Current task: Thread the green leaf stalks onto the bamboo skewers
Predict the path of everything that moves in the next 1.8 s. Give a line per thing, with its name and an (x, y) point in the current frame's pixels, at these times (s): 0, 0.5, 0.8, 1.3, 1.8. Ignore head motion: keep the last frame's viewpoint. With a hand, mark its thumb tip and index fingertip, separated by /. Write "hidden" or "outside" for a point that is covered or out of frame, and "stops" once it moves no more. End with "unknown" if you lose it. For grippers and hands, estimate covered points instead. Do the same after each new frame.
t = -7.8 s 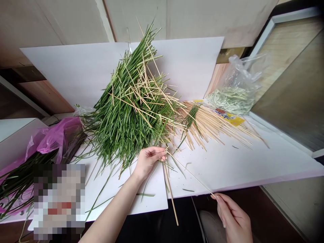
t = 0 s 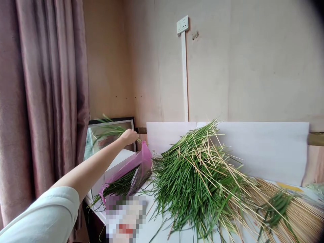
small bunch of green leaf stalks: (115, 131) (136, 127) (188, 200) (195, 219) (195, 224)
left hand: (137, 140)/(136, 139) (166, 131)/(160, 130) (230, 218)/(227, 223) outside outside

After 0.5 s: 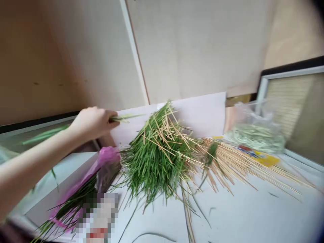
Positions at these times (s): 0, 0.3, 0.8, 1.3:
small bunch of green leaf stalks: (68, 128) (153, 181) (163, 190) (164, 194)
left hand: (117, 123)/(109, 124) (184, 179)/(182, 183) (199, 198)/(201, 193) (195, 200)/(200, 201)

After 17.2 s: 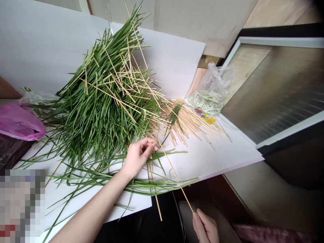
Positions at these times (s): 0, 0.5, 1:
left hand: (157, 144)/(158, 143) (161, 150)/(163, 152) (170, 174)/(175, 180)
right hand: (195, 211)/(200, 233) (193, 210)/(191, 204) (194, 212)/(196, 229)

